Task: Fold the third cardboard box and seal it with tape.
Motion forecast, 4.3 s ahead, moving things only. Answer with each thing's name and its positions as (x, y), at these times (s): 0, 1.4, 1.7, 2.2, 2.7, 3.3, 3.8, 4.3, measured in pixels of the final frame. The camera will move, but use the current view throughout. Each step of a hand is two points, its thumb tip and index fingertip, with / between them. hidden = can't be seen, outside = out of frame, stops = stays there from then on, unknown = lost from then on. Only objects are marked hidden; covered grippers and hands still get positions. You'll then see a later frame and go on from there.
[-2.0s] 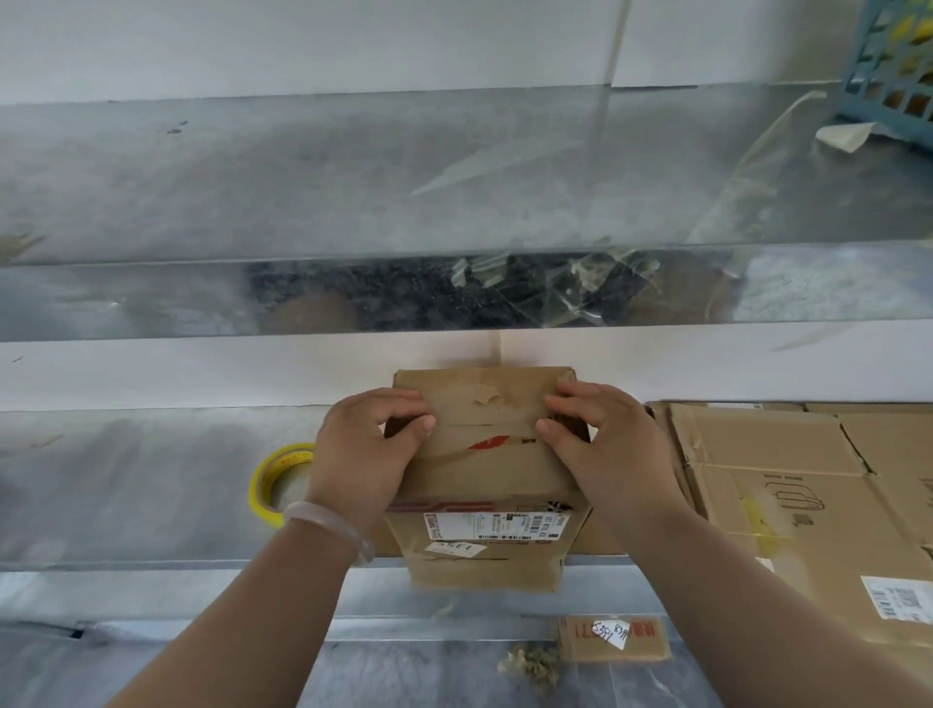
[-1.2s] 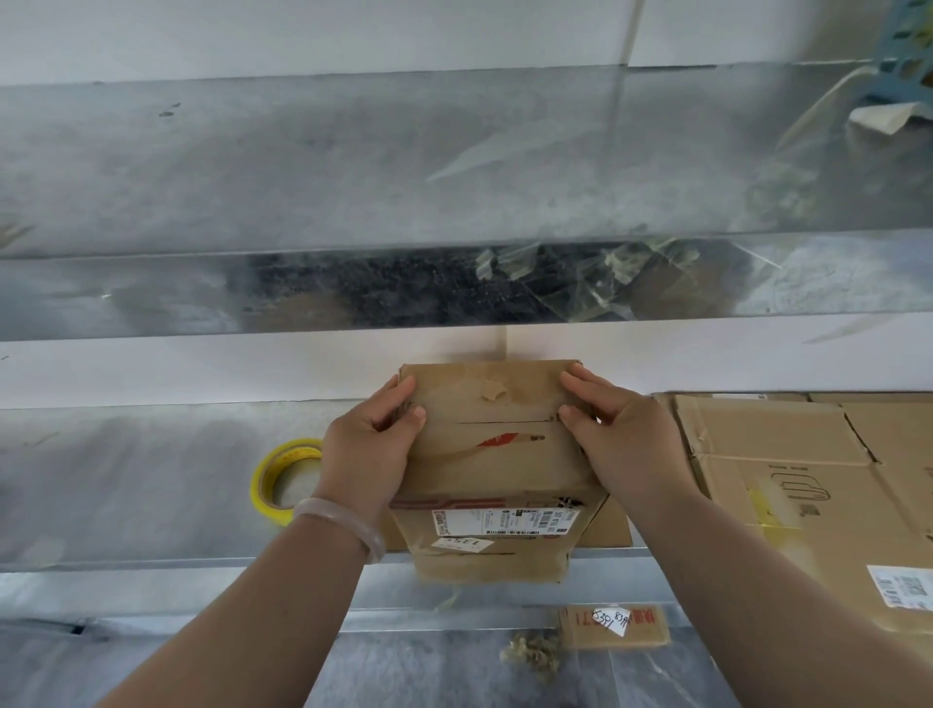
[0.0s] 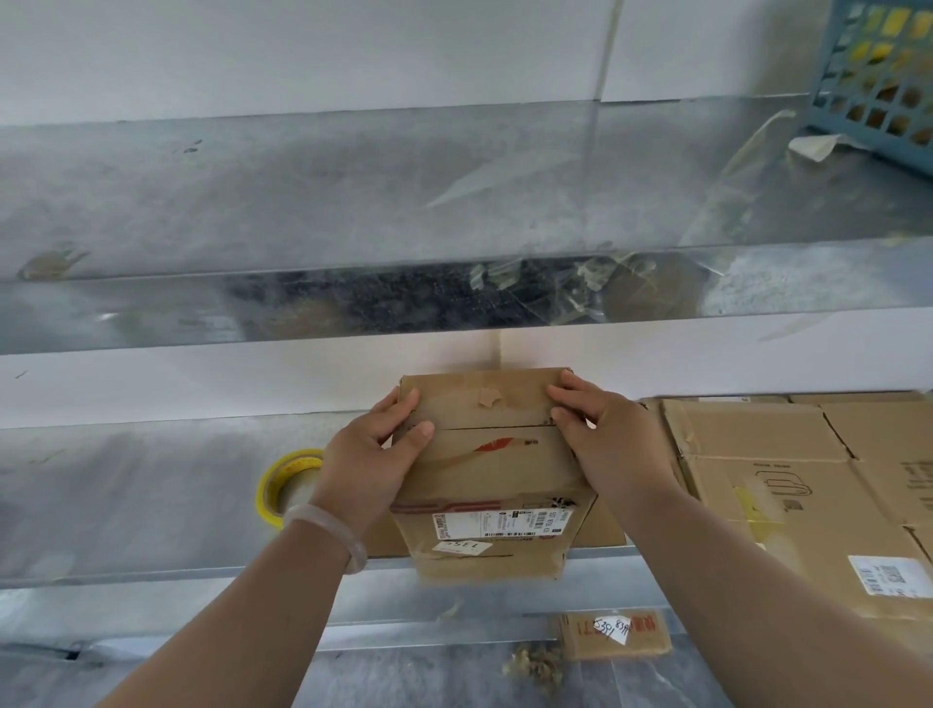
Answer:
yellow roll of clear tape: (297, 489) (297, 489) (297, 489) (302, 491) (262, 447) (273, 464) (268, 494) (210, 478)
left hand: (427, 422)/(417, 388) (423, 466)/(417, 408) (395, 467)/(384, 400) (280, 558)/(295, 526) (234, 478)/(264, 446) (234, 481)/(289, 441) (273, 459)/(232, 492) (183, 438)/(169, 478)
right hand: (556, 406)/(545, 380) (543, 468)/(532, 389) (523, 475)/(516, 388) (422, 494)/(421, 426) (297, 462)/(311, 412) (323, 443)/(324, 450) (368, 403)/(372, 420) (600, 360)/(596, 378)

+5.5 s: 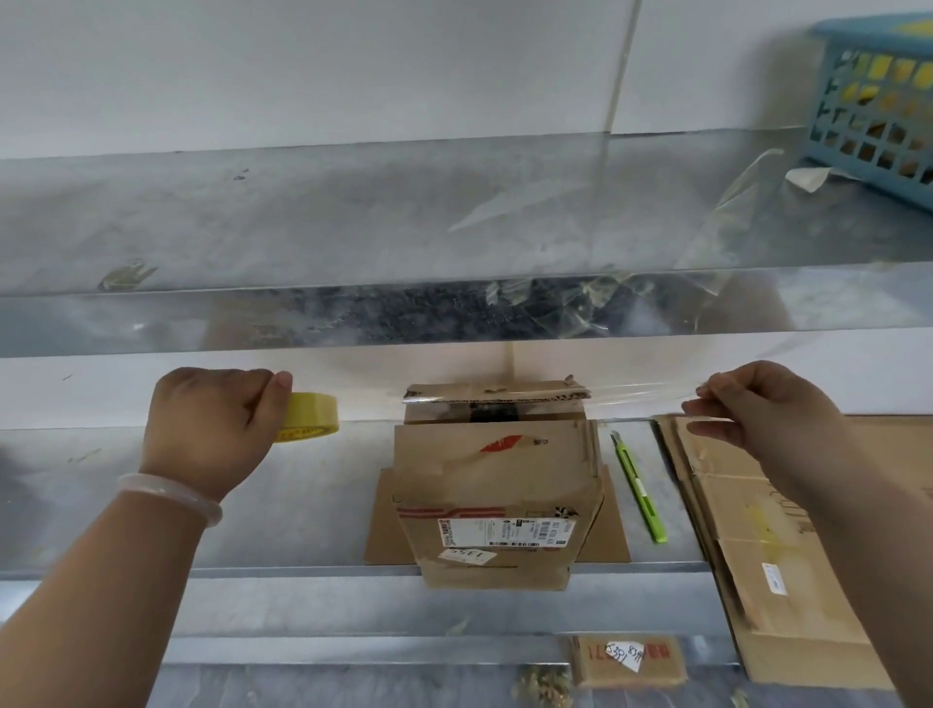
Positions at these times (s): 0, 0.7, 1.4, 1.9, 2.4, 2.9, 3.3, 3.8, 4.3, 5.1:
yellow roll of clear tape: (296, 416) (238, 427) (160, 446) (175, 454) (235, 446) (241, 444) (244, 422) (296, 423) (311, 428) (328, 420)
left hand: (277, 367)/(251, 417) (222, 372)/(206, 419) (150, 385)/(139, 423) (160, 391)/(152, 440) (223, 393)/(201, 441) (226, 391)/(204, 442) (220, 363)/(196, 418) (273, 368)/(242, 421) (310, 384)/(277, 425) (321, 384)/(288, 425)
right hand: (716, 378)/(707, 390) (689, 357)/(675, 379) (598, 413)/(602, 426) (597, 418)/(605, 427) (626, 396)/(629, 414) (630, 389)/(627, 402) (703, 349)/(688, 369) (786, 369)/(755, 389) (784, 368)/(758, 390) (750, 374)/(749, 387)

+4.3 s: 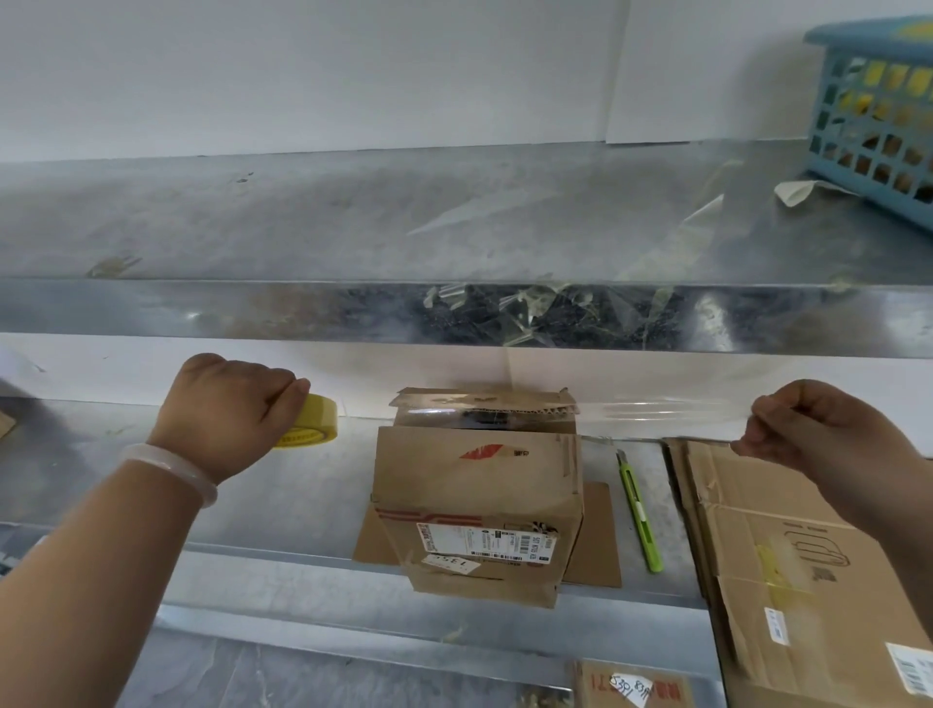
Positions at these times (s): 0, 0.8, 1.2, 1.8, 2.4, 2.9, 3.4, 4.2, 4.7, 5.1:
yellow roll of clear tape: (296, 419) (316, 413) (306, 412) (289, 396) (252, 412) (152, 418) (127, 407) (167, 418) (202, 416) (219, 415)
left hand: (299, 377)/(266, 413) (311, 378)/(279, 415) (304, 368)/(268, 404) (287, 356)/(265, 394) (243, 364)/(216, 408) (133, 356)/(125, 395) (89, 365)/(69, 406) (135, 348)/(139, 392) (179, 354)/(167, 403) (197, 355)/(183, 405)
right hand: (773, 394)/(755, 418) (753, 400)/(751, 413) (764, 396)/(758, 411) (800, 369)/(779, 379) (774, 367)/(757, 382) (622, 383)/(617, 400) (581, 444)/(593, 460) (608, 426)/(608, 441) (604, 424)/(613, 441) (582, 429)/(614, 442)

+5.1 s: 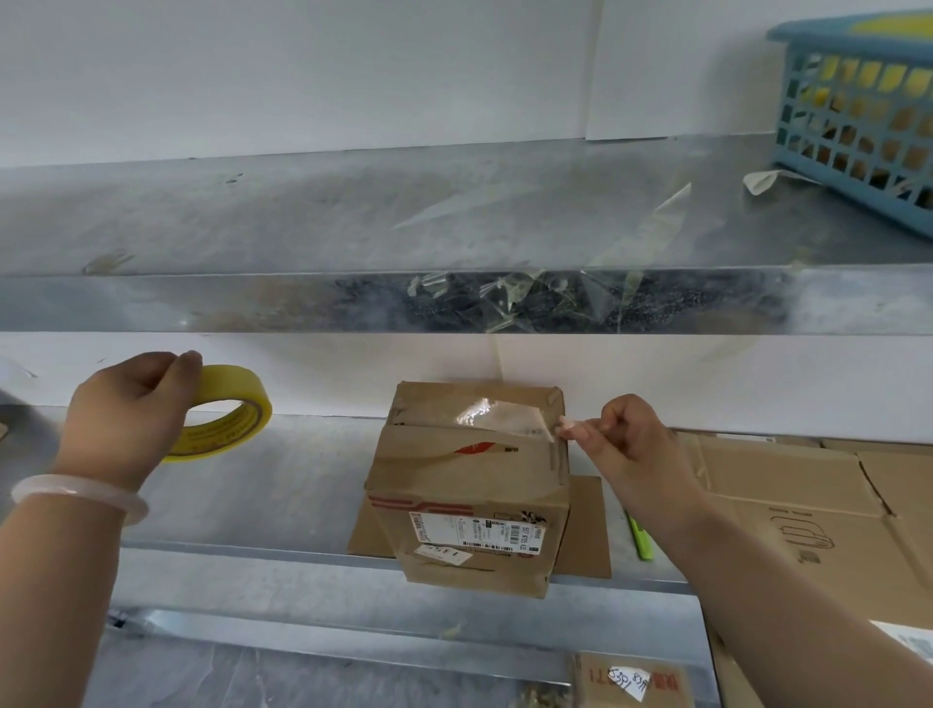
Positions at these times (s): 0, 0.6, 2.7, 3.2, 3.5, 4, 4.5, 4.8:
yellow roll of clear tape: (213, 412) (216, 399) hidden hidden hidden (270, 408) (280, 397) (286, 405)
left hand: (190, 352)/(177, 402) (189, 339)/(187, 377) unknown
right hand: (569, 418)/(601, 430) (601, 394)/(623, 398) (610, 427)/(636, 428) (604, 430)/(628, 423) (635, 415)/(674, 410) (649, 380)/(706, 365) (712, 359)/(769, 338) (740, 384)/(798, 367)

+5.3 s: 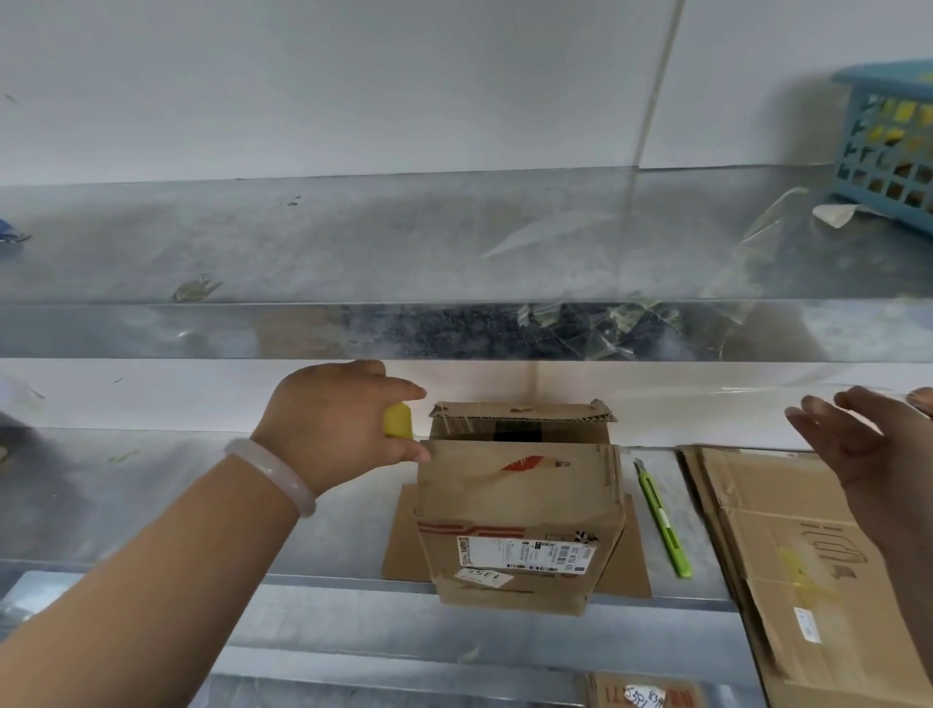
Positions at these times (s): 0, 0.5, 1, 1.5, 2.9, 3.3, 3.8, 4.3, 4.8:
yellow roll of clear tape: (394, 422) (416, 435) (408, 448) (391, 454) (378, 468) stops
left hand: (442, 443)/(433, 373) (448, 447)/(452, 404) (440, 459)/(443, 427) (432, 456)/(434, 425) (433, 461)/(440, 427) (435, 461)/(442, 425) (437, 460)/(440, 424) (439, 458)/(444, 421) (400, 460)/(407, 435)
right hand: (856, 399)/(895, 385) (835, 398)/(883, 388) (818, 410)/(874, 398) (750, 464)/(762, 453) (598, 517)/(641, 506) (590, 509)/(609, 522) (635, 502)/(678, 435) (464, 501)/(468, 428) (462, 500)/(477, 453)

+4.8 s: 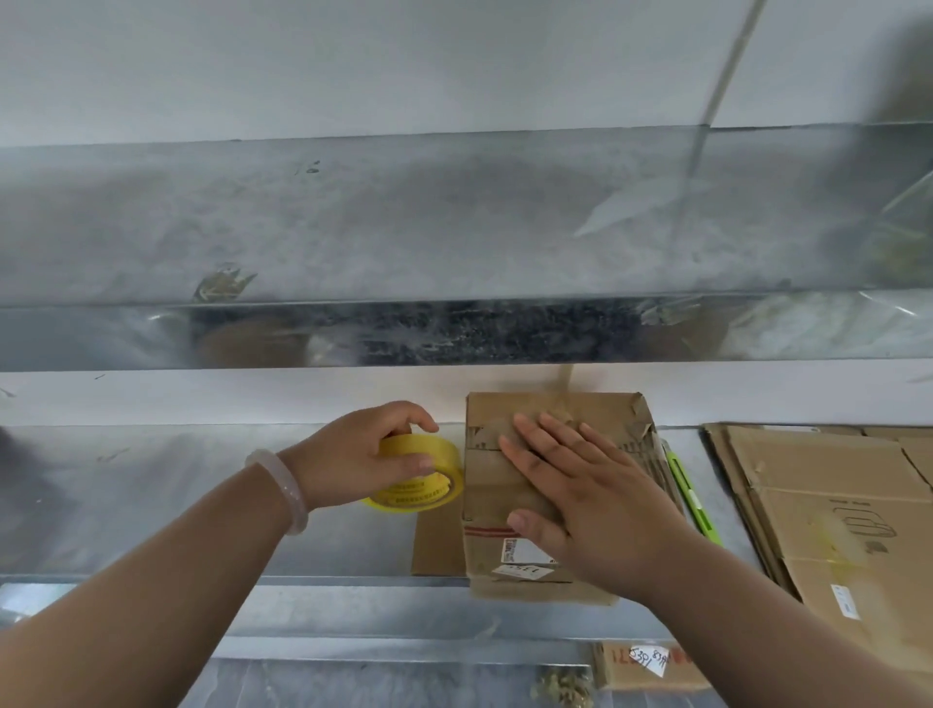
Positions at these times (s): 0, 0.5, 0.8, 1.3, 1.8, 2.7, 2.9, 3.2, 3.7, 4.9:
yellow roll of clear tape: (414, 473) (397, 464) (399, 486) (399, 498) (396, 508) (392, 497) (406, 488) (391, 484) (390, 492) hidden
left hand: (437, 458)/(441, 430) (424, 465)/(432, 441) (429, 474)/(447, 461) (434, 465)/(448, 459) (454, 460)/(437, 477) (435, 467)/(432, 460) (432, 474)/(426, 477) (404, 486)/(414, 463) (409, 488)/(423, 456) (456, 489)/(460, 504)
right hand: (510, 501)/(514, 445) (511, 503)/(513, 444) (510, 506)/(513, 448) (475, 507)/(493, 453) (474, 509)/(488, 454) (473, 507)/(487, 449) (473, 507)/(485, 447) (472, 505)/(484, 447) (472, 507)/(484, 448) (702, 511)/(698, 501)

